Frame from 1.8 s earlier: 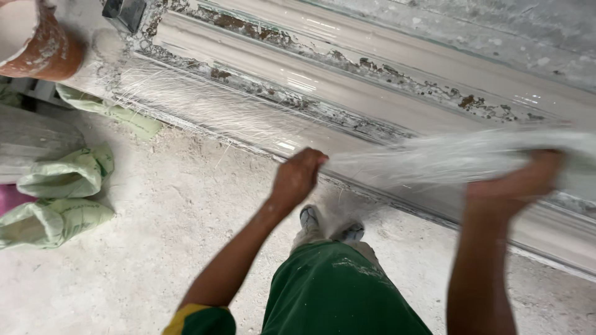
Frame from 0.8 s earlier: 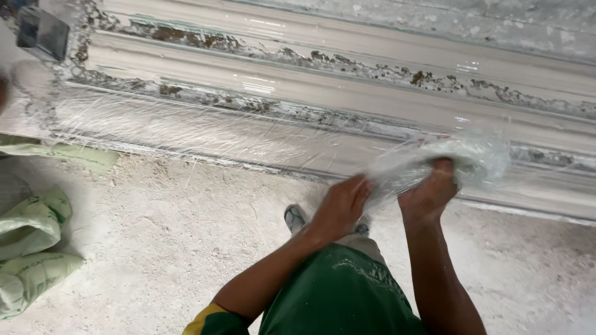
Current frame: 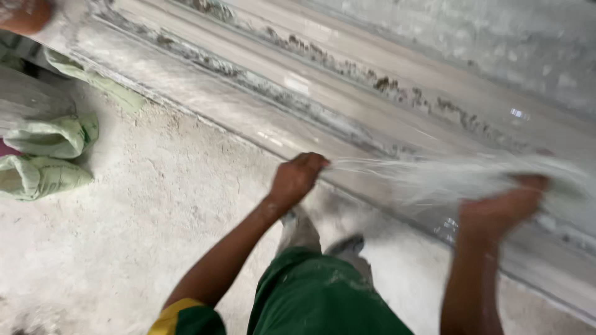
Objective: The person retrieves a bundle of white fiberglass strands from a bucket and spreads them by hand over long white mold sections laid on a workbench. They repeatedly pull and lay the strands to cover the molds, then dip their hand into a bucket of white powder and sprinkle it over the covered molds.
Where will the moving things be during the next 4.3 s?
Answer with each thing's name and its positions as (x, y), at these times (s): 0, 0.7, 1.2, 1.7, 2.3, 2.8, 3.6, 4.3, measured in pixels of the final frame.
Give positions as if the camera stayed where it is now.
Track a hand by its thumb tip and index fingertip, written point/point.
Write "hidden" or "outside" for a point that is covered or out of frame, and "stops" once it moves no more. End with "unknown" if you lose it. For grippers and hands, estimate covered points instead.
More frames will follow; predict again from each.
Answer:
bundle of white fiberglass strands: (489, 175) (525, 189) (508, 217) (493, 214) outside (564, 238) outside outside
left hand: (318, 166)/(322, 163) (323, 168)/(331, 165) (368, 197)/(373, 196) (393, 217)/(399, 213) (426, 223)/(436, 221) (473, 245)/(464, 246) (440, 233)/(447, 233) (467, 231)/(458, 225)
right hand: (527, 170)/(516, 156) (580, 202)/(564, 185) (527, 219)/(536, 210) (524, 224)/(510, 213) outside (523, 233)/(547, 228) outside outside

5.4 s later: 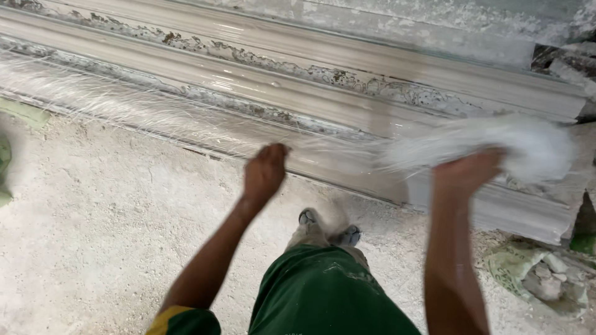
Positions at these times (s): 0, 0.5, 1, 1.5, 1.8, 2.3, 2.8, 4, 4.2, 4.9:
bundle of white fiberglass strands: (489, 142) (426, 163) (428, 187) (450, 200) (567, 199) (574, 186) (557, 208) outside outside outside
left hand: (279, 153)/(285, 153) (326, 183)/(331, 180) (351, 196)/(356, 190) (363, 199)/(366, 193) (354, 179)/(351, 177) (395, 199)/(401, 196) (463, 223)/(464, 221) (486, 225)/(484, 223) (445, 198)/(440, 195) (449, 199)/(431, 196)
right hand: (459, 141)/(494, 130) (456, 174)/(443, 163) (460, 202)/(446, 187) (490, 214)/(476, 202) outside/(595, 179) (582, 194)/(580, 181) (557, 207)/(554, 199) outside outside outside

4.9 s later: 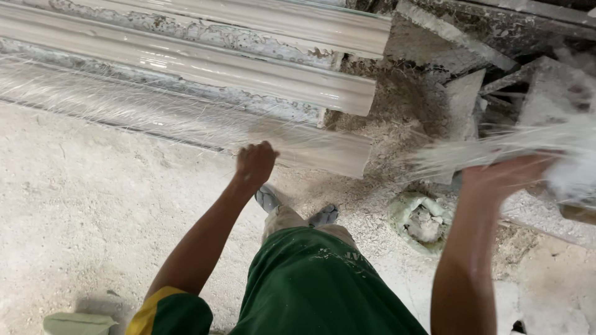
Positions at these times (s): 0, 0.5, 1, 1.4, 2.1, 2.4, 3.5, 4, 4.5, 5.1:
bundle of white fiberglass strands: (517, 147) (550, 162) (531, 188) (466, 185) (559, 192) (495, 142) (175, 39) outside outside outside
left hand: (281, 143)/(274, 142) (315, 154)/(314, 143) (344, 163)/(343, 163) (366, 177)/(365, 162) (318, 157)/(311, 154) (284, 146)/(282, 142) (55, 91)/(21, 71) outside outside outside
right hand: (501, 132)/(561, 132) (539, 144)/(589, 150) (514, 180)/(509, 189) (446, 175)/(483, 173) (512, 185)/(561, 194) (472, 142)/(511, 142) (175, 23)/(166, 26) outside outside outside

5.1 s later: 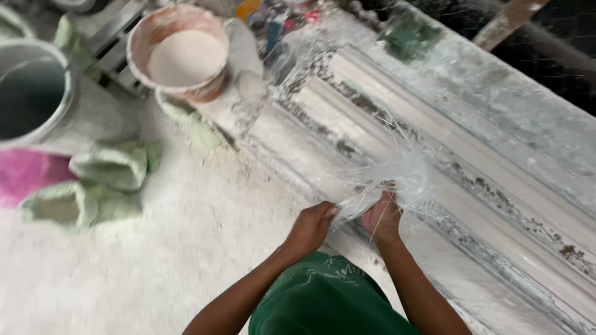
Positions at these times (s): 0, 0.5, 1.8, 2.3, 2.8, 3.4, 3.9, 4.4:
bundle of white fiberglass strands: (384, 184) (537, 156) (419, 131) (429, 140) (504, 140) (559, 212) (523, 195) (561, 180)
left hand: (332, 213)/(335, 212) (322, 93)/(328, 95) (326, 110)/(331, 116) (336, 90)/(338, 80) (351, 119)/(352, 121) (317, 107)/(314, 107) (296, 106)/(290, 83) (382, 149)/(382, 150)
right hand: (387, 186)/(371, 182) (558, 160)/(542, 151) (430, 135)/(428, 134) (436, 144)/(431, 123) (576, 160)/(547, 149) outside/(595, 206) (557, 189)/(535, 181) outside/(588, 179)

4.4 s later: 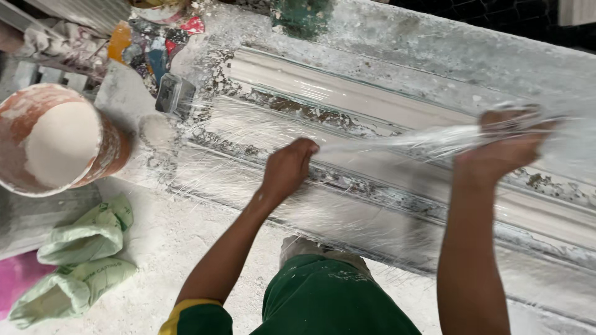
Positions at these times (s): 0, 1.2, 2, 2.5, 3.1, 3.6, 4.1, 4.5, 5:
bundle of white fiberglass strands: (494, 128) (517, 184) outside outside outside outside outside outside outside
left hand: (310, 151)/(312, 150) (379, 189)/(383, 192) (360, 158)/(358, 153) (403, 180)/(408, 180) (420, 191)/(420, 185) (467, 204)/(459, 204) (534, 239)/(531, 236) (423, 174)/(405, 161) (494, 205)/(484, 202)
right hand: (553, 124)/(524, 112) (554, 180)/(530, 162) outside outside outside outside outside outside outside

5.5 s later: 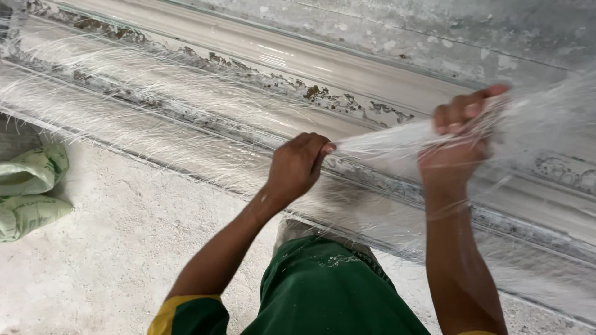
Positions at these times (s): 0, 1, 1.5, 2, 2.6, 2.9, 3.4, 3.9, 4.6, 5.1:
bundle of white fiberglass strands: (452, 132) (557, 144) (530, 181) (537, 190) (580, 201) outside outside outside outside outside
left hand: (329, 149)/(326, 150) (328, 144)/(324, 146) (359, 162)/(362, 168) (416, 194)/(421, 194) (475, 210)/(471, 212) (400, 158)/(395, 157) (508, 211)/(494, 213) (442, 175)/(443, 172) (459, 171)/(453, 141) (541, 204)/(525, 177)
right hand: (487, 110)/(488, 95) outside/(577, 135) (575, 182)/(550, 174) (570, 188)/(551, 178) outside outside outside outside outside outside

